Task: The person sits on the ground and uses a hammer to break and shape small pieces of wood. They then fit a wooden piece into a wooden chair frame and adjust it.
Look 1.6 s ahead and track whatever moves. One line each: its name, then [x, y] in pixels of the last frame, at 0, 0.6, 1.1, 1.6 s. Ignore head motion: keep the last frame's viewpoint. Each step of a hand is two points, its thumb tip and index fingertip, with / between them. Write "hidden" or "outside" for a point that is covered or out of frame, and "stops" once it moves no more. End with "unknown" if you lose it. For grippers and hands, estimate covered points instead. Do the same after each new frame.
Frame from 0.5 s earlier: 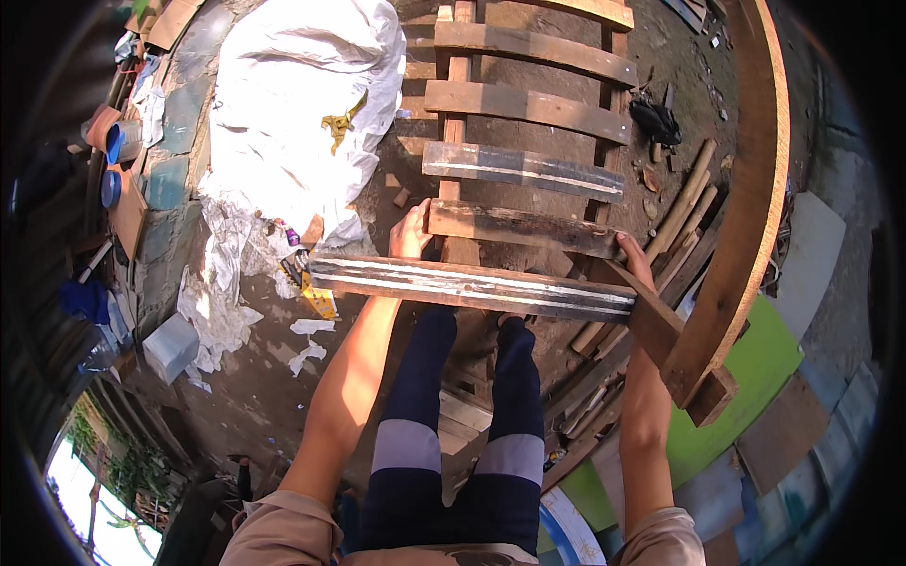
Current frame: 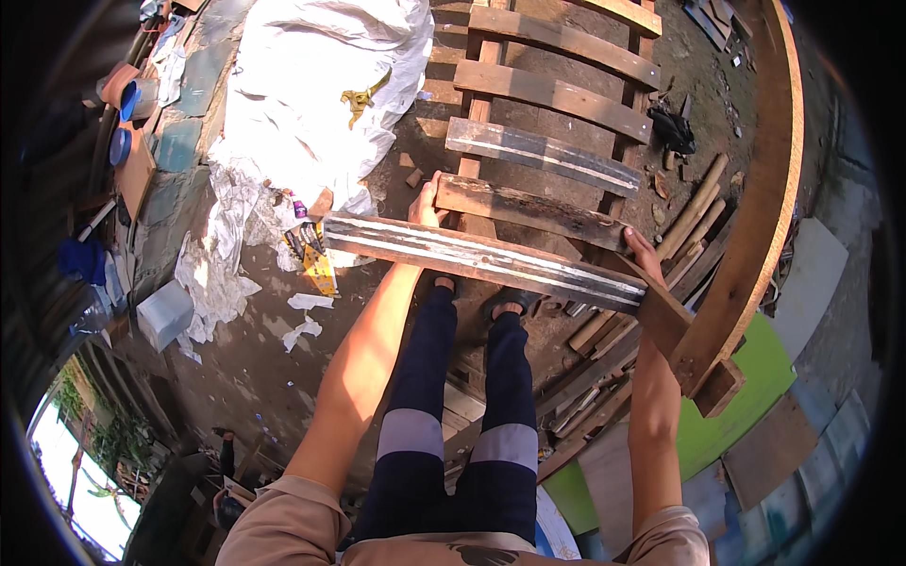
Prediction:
left hand: [421, 181]/[438, 170] [425, 161]/[436, 150] [421, 215]/[413, 207] [537, 323]/[529, 326]
right hand: [630, 227]/[619, 225] [632, 227]/[618, 227] [623, 228]/[607, 228] [603, 265]/[587, 259]

